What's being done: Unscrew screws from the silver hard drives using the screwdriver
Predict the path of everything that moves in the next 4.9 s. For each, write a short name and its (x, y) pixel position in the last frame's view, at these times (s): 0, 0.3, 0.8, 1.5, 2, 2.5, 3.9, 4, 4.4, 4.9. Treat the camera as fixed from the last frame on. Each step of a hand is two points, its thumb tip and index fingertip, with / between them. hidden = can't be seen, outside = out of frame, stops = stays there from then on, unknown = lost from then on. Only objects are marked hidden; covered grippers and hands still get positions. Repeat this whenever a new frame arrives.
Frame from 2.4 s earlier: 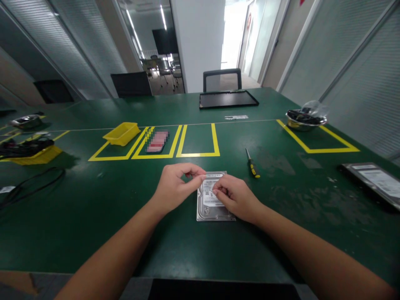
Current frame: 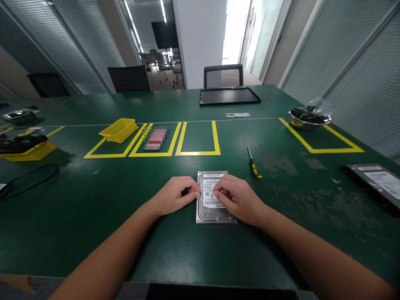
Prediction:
black and yellow screwdriver: (254, 166) (254, 166) (250, 162) (249, 163) (245, 144) (205, 159) (182, 168) (182, 168) (185, 169) (179, 171)
tiny metal screw: (201, 194) (199, 194) (198, 194) (196, 196) (195, 197) (195, 195) (195, 192) (195, 192) (192, 193) (192, 192)
right hand: (217, 194)/(216, 196) (229, 175)/(229, 178) (251, 164)/(255, 162) (251, 169)/(255, 168) (262, 146)/(265, 138) (231, 147)/(227, 138) (194, 160)/(190, 156) (194, 159)/(190, 156) (200, 160)/(193, 157) (193, 163)/(185, 159)

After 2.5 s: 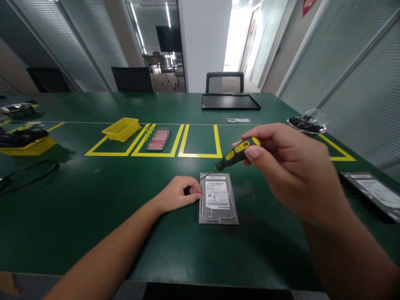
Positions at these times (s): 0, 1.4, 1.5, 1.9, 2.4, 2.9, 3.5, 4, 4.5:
black and yellow screwdriver: (229, 158) (203, 160) (202, 160) (203, 161) (199, 160) (193, 159) (192, 159) (182, 153) (183, 150)
right hand: (248, 149)/(243, 141) (208, 160)/(203, 157) (208, 160)/(203, 157) (213, 161)/(206, 158) (208, 163)/(199, 160) (212, 167)/(198, 164) (208, 168)/(201, 170) (204, 170)/(188, 167) (209, 169)/(191, 168)

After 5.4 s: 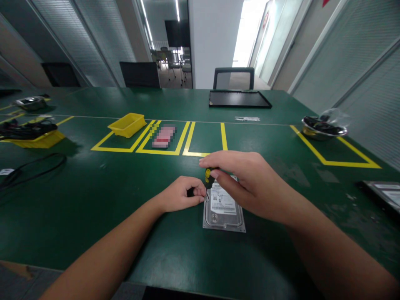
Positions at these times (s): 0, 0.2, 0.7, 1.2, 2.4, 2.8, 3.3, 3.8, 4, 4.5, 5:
right hand: (220, 173)/(202, 168) (222, 174)/(200, 165) (214, 174)/(197, 166) (217, 174)/(199, 164) (215, 180)/(200, 178) (216, 180)/(200, 177) (214, 180)/(207, 186) (217, 181)/(199, 176) (213, 180)/(201, 177) (210, 180)/(204, 177) (218, 178)/(202, 173)

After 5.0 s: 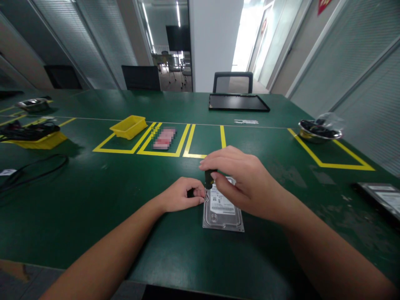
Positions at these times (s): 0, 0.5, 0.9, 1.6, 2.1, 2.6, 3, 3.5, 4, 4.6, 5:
black and yellow screwdriver: (209, 181) (209, 180) (208, 179) (207, 179) (209, 179) (209, 180) (210, 178) (214, 175) (211, 177) (211, 176) (228, 167)
right hand: (217, 177)/(203, 172) (213, 172)/(204, 171) (213, 176)/(202, 173) (211, 177)/(201, 171) (212, 172)/(205, 170) (212, 174)/(202, 170) (213, 174)/(207, 172) (204, 177)/(212, 172) (209, 174)/(208, 170) (208, 178)/(205, 170) (231, 170)/(226, 156)

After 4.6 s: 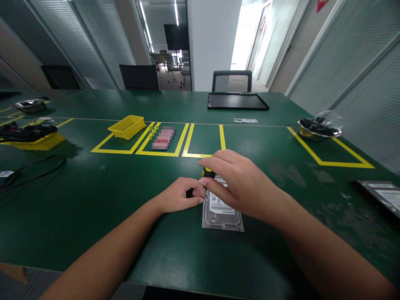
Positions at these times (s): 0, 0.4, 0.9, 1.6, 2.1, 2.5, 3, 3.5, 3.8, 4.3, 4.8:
black and yellow screwdriver: (208, 177) (226, 167) (243, 169) (253, 163) (255, 166) (250, 167) (254, 170) (255, 174) stops
left hand: (202, 200)/(205, 197) (201, 201)/(201, 199) (199, 205)/(196, 201) (200, 206)/(198, 201) (203, 204)/(201, 200) stops
right hand: (205, 179)/(203, 171) (228, 170)/(223, 156) (238, 185)/(241, 162) (252, 184)/(244, 169) (264, 186)/(247, 175) (261, 186)/(246, 175) (256, 188)/(250, 177) (275, 189)/(271, 185) (313, 197)/(316, 199) (359, 198)/(352, 203) (356, 197)/(351, 201)

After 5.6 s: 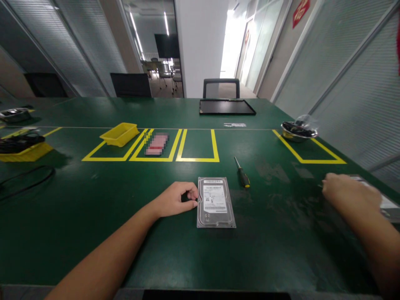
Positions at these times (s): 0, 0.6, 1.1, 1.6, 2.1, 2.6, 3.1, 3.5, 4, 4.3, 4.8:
left hand: (196, 204)/(196, 200) (197, 204)/(197, 200) (198, 196)/(196, 198) (206, 185)/(201, 188) (225, 175)/(223, 181) (240, 192)/(239, 191) (234, 192)/(237, 190) (234, 191)/(236, 190) (235, 190)/(233, 193) (235, 198)/(233, 200) (236, 198)/(235, 200)
right hand: (326, 180)/(326, 188) (259, 177)/(265, 190) (230, 187)/(232, 194) (231, 195)/(233, 200) (238, 187)/(239, 195) (237, 185)/(240, 194) (237, 185)/(237, 194) (237, 187)/(239, 194) (238, 184)/(238, 191) (241, 182)/(242, 188) (244, 181)/(245, 187)

